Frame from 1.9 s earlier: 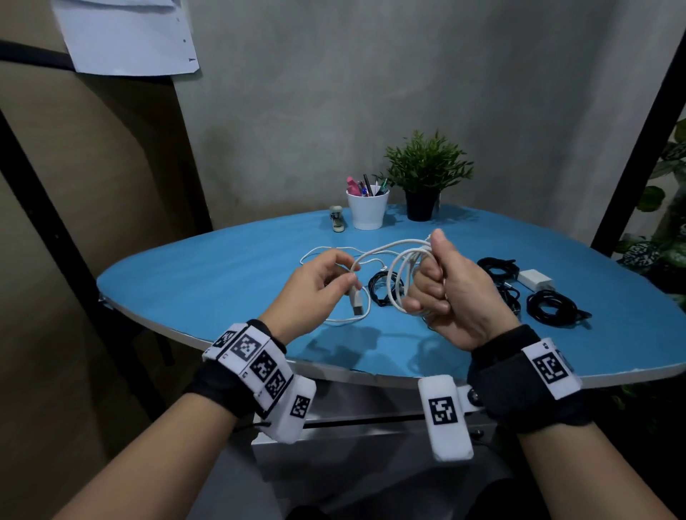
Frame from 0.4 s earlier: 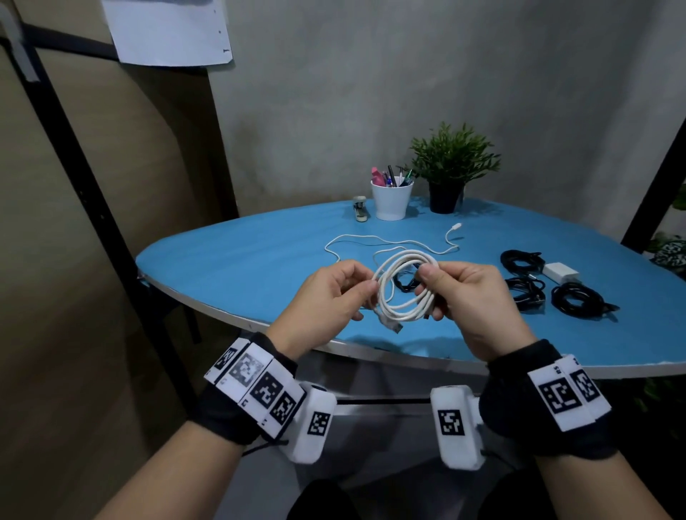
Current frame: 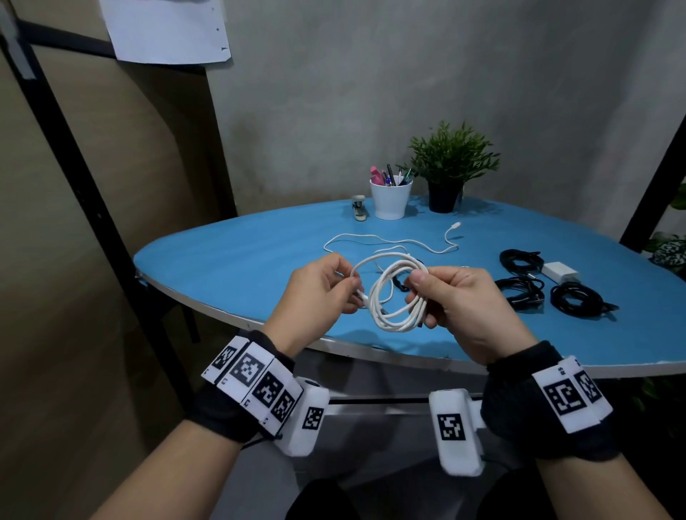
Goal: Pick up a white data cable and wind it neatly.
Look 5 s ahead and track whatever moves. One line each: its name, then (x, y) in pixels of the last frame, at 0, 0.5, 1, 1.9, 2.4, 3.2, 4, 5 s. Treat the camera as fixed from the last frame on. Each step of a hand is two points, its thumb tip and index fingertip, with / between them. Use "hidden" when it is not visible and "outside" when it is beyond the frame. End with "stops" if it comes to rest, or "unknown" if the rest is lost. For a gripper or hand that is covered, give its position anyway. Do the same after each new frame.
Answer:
white data cable: (396, 293) (396, 288) (398, 292) (401, 290) (399, 271) (405, 269) (390, 294) (397, 287)
left hand: (355, 278)/(357, 284) (372, 266)/(379, 276) (402, 310)/(394, 303) (353, 266)/(343, 269) (369, 262)/(369, 260) (390, 274)/(399, 285) (402, 311)/(398, 316) (414, 316)/(407, 323)
right hand: (411, 272)/(404, 286) (411, 270)/(404, 284) (413, 268)/(407, 285) (417, 278)/(412, 288) (418, 256)/(405, 265) (421, 250)/(411, 253) (405, 292)/(387, 267) (406, 278)/(398, 267)

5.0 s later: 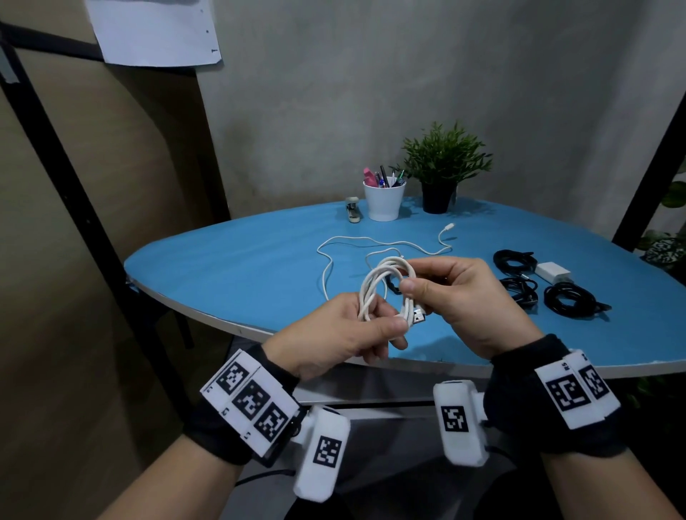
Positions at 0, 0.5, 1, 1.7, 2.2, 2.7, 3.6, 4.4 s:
white data cable: (388, 292) (386, 296) (383, 310) (404, 276) (400, 278) (380, 300) (378, 312) (379, 313)
left hand: (406, 321)/(398, 329) (405, 320)/(399, 335) (402, 295)/(395, 297) (414, 319)/(406, 304) (405, 321)/(397, 275) (376, 265)/(381, 293) (378, 277)/(363, 309) (372, 270)/(385, 297)
right hand: (397, 282)/(389, 271) (398, 285)/(396, 283) (382, 295)/(390, 293) (414, 263)/(419, 265) (412, 263)/(418, 262) (394, 292)/(388, 287) (385, 301)/(396, 301) (388, 291)/(389, 283)

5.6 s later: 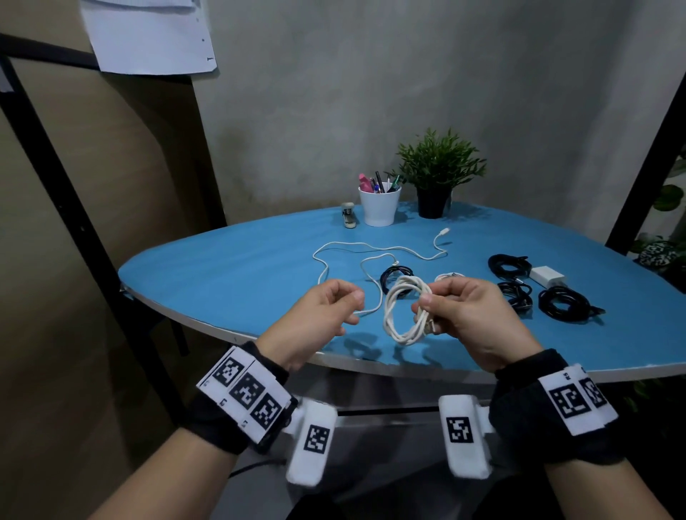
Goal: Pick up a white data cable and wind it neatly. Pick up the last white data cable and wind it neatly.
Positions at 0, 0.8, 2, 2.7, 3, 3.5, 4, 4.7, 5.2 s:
white data cable: (408, 310) (428, 295) (385, 315) stops
thin white data cable: (373, 249) (382, 242) (341, 238) (364, 265) (370, 282) (355, 273) (345, 262) (376, 281) (364, 284)
left hand: (361, 291)/(364, 295) (332, 238)/(332, 248) (275, 213)/(282, 215) (310, 293)/(310, 294) (321, 341)/(323, 339) (328, 289)/(327, 293) (282, 293)/(296, 281) (355, 312)/(351, 314) (326, 292)/(333, 284)
right hand: (419, 299)/(417, 297) (437, 287)/(437, 291) (362, 272)/(357, 287) (444, 228)/(433, 234) (447, 218)/(435, 233) (380, 266)/(365, 259) (397, 248)/(408, 285) (395, 276)/(389, 291) (386, 270)/(398, 306)

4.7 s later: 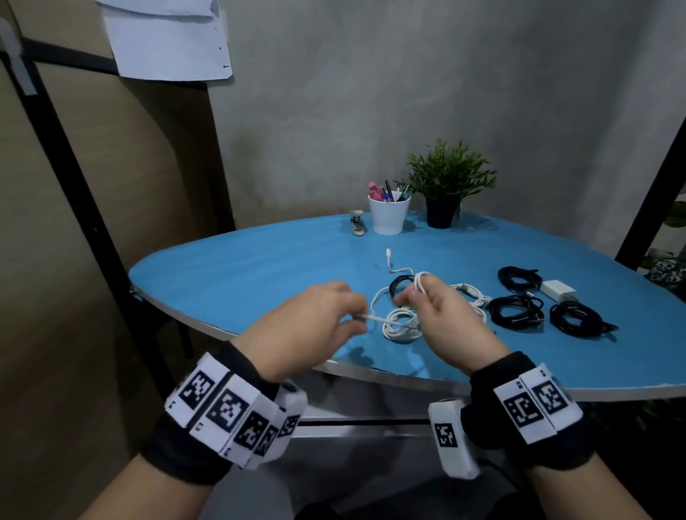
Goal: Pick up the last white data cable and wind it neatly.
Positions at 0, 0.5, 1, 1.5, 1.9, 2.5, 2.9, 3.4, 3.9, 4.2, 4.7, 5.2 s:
thin white data cable: (392, 292) (380, 294) (420, 311) (369, 298) (399, 282) (417, 285) (393, 311) (393, 308) (397, 300) (393, 298) (384, 301) (393, 300)
left hand: (369, 321)/(364, 323) (339, 300)/(345, 292) (369, 365)/(376, 374) (350, 283)/(352, 284) (352, 310)/(366, 316) (366, 352)/(383, 363) (361, 298)/(367, 300) (385, 291)/(374, 315) (363, 300)/(366, 303) (360, 312)/(360, 314) (364, 282)/(357, 286) (397, 319)/(395, 324)
right hand: (408, 286)/(402, 301) (401, 280)/(413, 317) (434, 256)/(420, 265) (369, 306)/(381, 339) (425, 256)/(416, 288) (403, 286)/(403, 301) (372, 320)/(396, 333) (403, 278)/(394, 306) (415, 281)/(405, 288) (413, 279)/(402, 289) (401, 289)/(392, 297) (408, 285)/(402, 296)

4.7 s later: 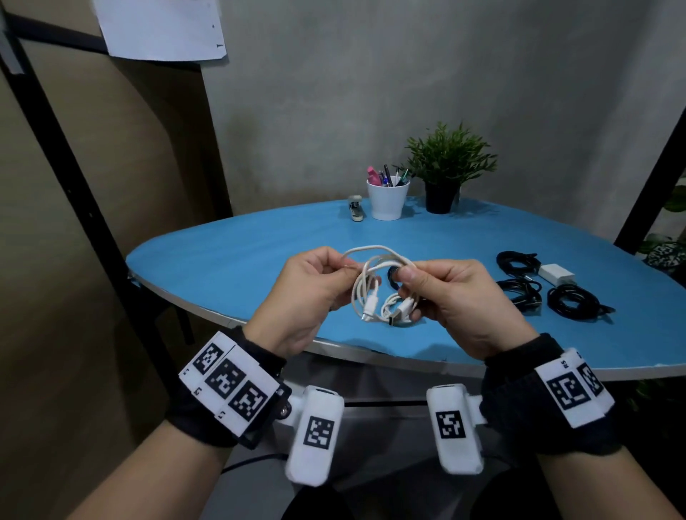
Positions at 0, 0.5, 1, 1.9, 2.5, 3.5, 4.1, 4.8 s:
thin white data cable: (383, 283) (391, 282) (403, 280) (403, 259) (403, 259) (428, 251) (412, 256) (395, 262)
left hand: (362, 264)/(355, 268) (395, 300)/(394, 305) (393, 353)/(387, 346) (361, 294)/(358, 309) (393, 281)/(382, 283) (385, 267)/(397, 263) (370, 286)/(369, 292) (369, 291)/(365, 302)
right hand: (399, 271)/(390, 279) (406, 267)/(400, 278) (416, 259)/(406, 262) (429, 247)/(412, 245) (422, 241)/(408, 246) (445, 236)/(433, 234) (431, 239)/(421, 236) (412, 250)/(403, 243)

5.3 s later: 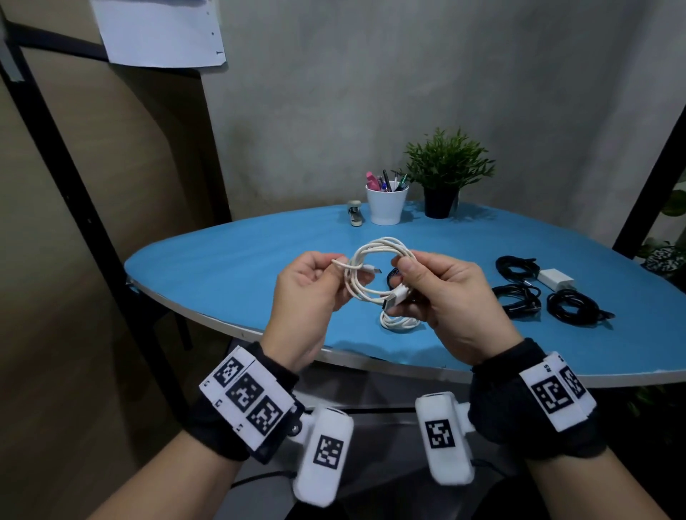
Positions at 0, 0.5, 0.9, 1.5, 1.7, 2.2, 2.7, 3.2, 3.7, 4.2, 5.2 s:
thin white data cable: (381, 270) (399, 263) (393, 262) (391, 277) (389, 280) (384, 277) (369, 273) (360, 272) (365, 271) (364, 274) (373, 278)
left hand: (345, 258)/(345, 261) (383, 276)/(400, 270) (383, 280)/(394, 272) (384, 284)/(396, 297) (388, 305)/(389, 303) (413, 302)/(371, 271) (367, 270)/(362, 266) (356, 265)/(350, 262) (362, 268)/(357, 263) (361, 268)/(353, 263) (375, 277)/(364, 281)
right hand: (400, 262)/(387, 262) (417, 251)/(407, 251) (412, 254)/(404, 253) (407, 264)/(397, 265) (404, 262)/(395, 265) (397, 261)/(387, 259) (386, 270)/(387, 258) (374, 297)/(384, 286) (364, 299)/(371, 290) (392, 285)/(397, 291) (401, 268)/(404, 273)

